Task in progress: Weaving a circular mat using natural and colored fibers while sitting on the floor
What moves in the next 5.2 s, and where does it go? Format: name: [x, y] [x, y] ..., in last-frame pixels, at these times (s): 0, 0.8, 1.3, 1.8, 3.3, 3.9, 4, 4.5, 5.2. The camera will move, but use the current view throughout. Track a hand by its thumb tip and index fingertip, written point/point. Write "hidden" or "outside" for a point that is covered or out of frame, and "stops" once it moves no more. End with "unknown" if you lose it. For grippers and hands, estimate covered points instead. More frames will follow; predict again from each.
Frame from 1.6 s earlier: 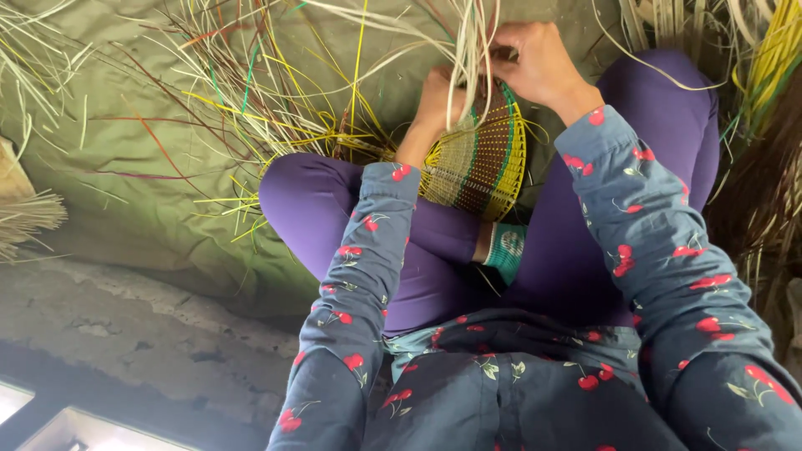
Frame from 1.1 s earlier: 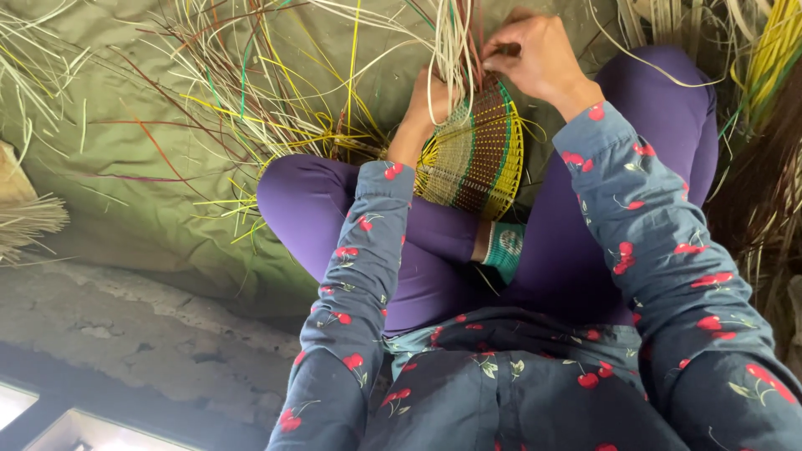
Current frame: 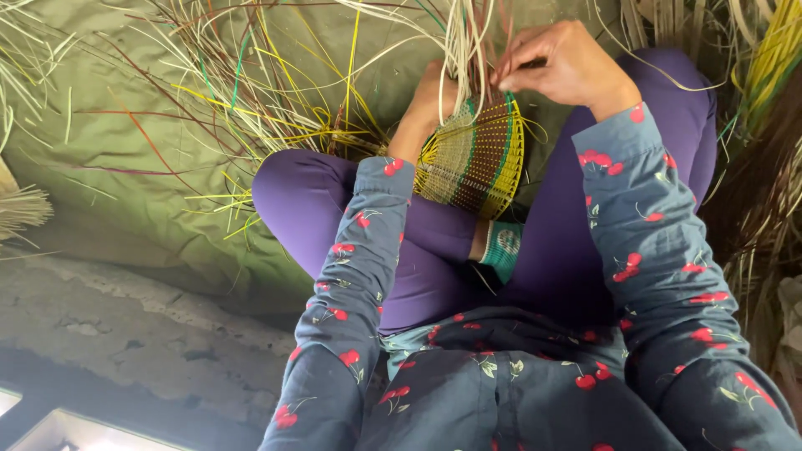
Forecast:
partly woven striped fiber mat: [474, 153] [452, 179] [455, 166] [452, 188] [454, 168] [472, 168] [471, 166] [482, 159] [480, 164]
left hand: [477, 87]/[481, 83] [433, 71]/[433, 68] [425, 24]/[419, 24] [416, 10]/[417, 0] unknown
right hand: [495, 82]/[498, 80] [443, 122]/[468, 52] [451, 109]/[475, 111] [488, 157]/[476, 134] [658, 272]/[626, 275] [491, 71]/[474, 59] [488, 57]/[475, 53] [484, 66]/[489, 61] [489, 76]/[474, 76]

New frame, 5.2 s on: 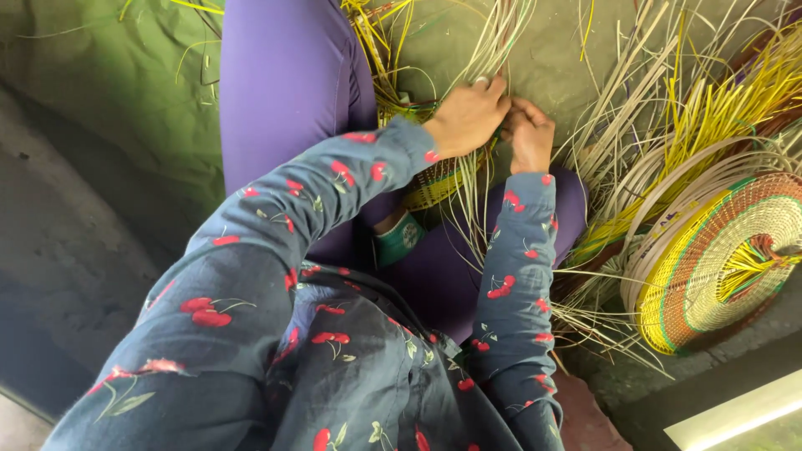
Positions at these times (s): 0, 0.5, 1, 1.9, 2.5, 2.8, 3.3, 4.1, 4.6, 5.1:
partly woven striped fiber mat: [451, 163] [451, 159] [452, 156] [449, 158] [450, 160] [450, 157] [457, 153] stops
left hand: [494, 112]/[495, 106] [491, 109]/[501, 94] [488, 113]/[501, 99] [482, 122]/[498, 111] [484, 120]/[501, 104] [522, 113]/[535, 95] [505, 103]/[510, 109] [491, 88]/[498, 90] [516, 106]/[532, 92] [482, 88]/[481, 102]
right hand: [512, 108]/[504, 97] [511, 97]/[507, 88] [511, 91]/[506, 83] [616, 110]/[601, 118] [578, 100]/[581, 105] [712, 180]/[711, 158] [531, 104]/[530, 94] [513, 96]/[519, 94] [652, 139]/[665, 125] [516, 102]/[519, 93]

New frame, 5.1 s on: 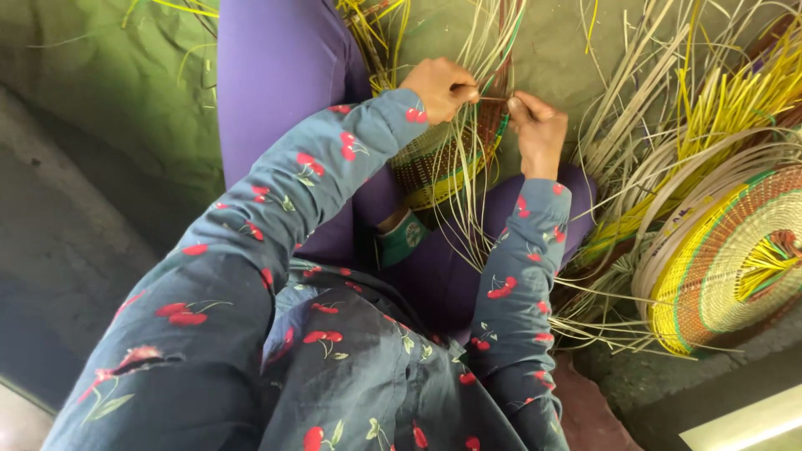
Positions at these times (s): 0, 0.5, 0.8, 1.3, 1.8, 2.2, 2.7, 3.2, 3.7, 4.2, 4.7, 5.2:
partly woven striped fiber mat: [451, 148] [453, 143] [450, 144] [448, 151] [453, 155] [455, 153] [446, 148] [445, 149] [446, 156] [460, 164] [460, 161] [450, 151]
left hand: [477, 87]/[476, 102] [450, 5]/[442, 22] outside/[465, 18] [474, 94]/[501, 91] [500, 103]/[515, 99] [511, 95]/[506, 110] [451, 24]/[449, 30] [467, 84]/[455, 84] [474, 106]/[465, 98] [520, 111]/[538, 103] [494, 81]/[499, 92] [448, 87]/[455, 95]
right hand: [512, 101]/[515, 92] [515, 94]/[517, 89] [512, 93]/[515, 86] [508, 92]/[514, 96] [632, 115]/[651, 103] [575, 103]/[597, 87] [508, 94]/[511, 86] [511, 94]/[518, 89] [503, 89]/[509, 83] [642, 123]/[674, 115] [575, 101]/[577, 97] [518, 98]/[520, 100]

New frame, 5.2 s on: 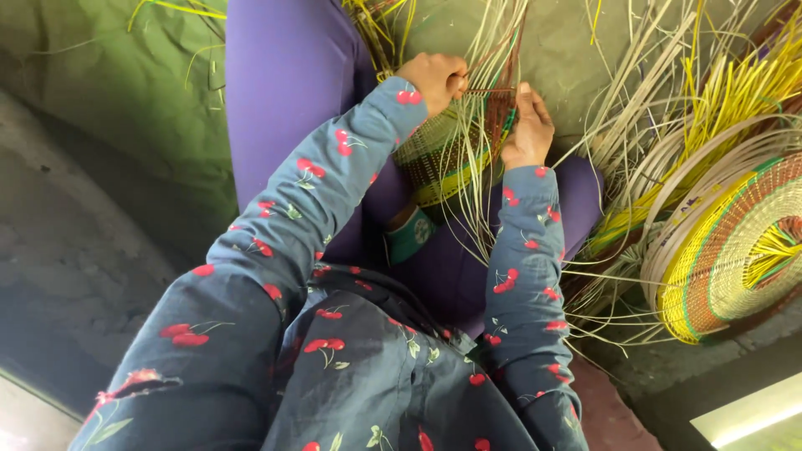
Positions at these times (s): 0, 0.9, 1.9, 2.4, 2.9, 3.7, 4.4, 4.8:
left hand: [452, 77]/[460, 86] [451, 61]/[456, 72] [484, 70]/[491, 63] [533, 100]/[551, 80] [425, 71]/[426, 70] [432, 82]/[429, 85] [445, 95]/[435, 89] [460, 64]/[436, 93]
right hand: [524, 87]/[525, 89] [518, 89]/[524, 86] [516, 84]/[529, 72] [612, 89]/[630, 80] [464, 84]/[460, 73] [465, 91]/[463, 97] [467, 60]/[458, 57] [439, 103]/[444, 107]

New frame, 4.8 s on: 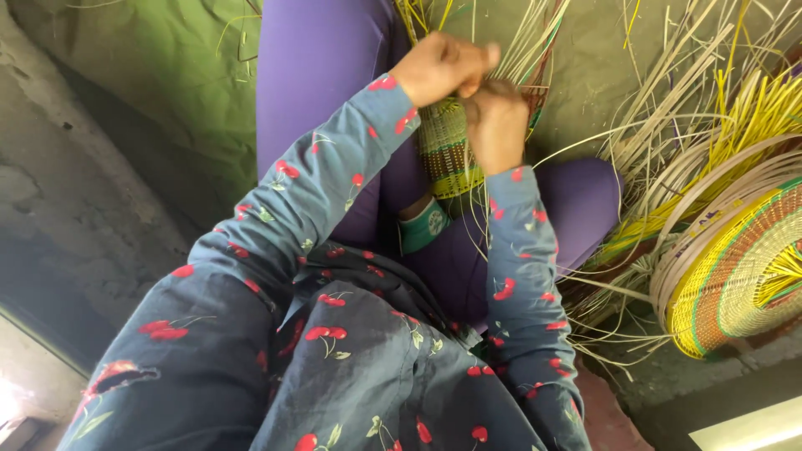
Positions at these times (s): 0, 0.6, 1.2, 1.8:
partly woven striped fiber mat: [466, 135] [487, 130] [470, 138] [465, 151]
left hand: [491, 60]/[463, 87] [475, 89]/[467, 89] [467, 86]/[471, 87] [468, 89]/[468, 84]
right hand: [463, 98]/[468, 103] [446, 140]/[454, 146] [473, 69]/[479, 58] [478, 77]/[483, 69]

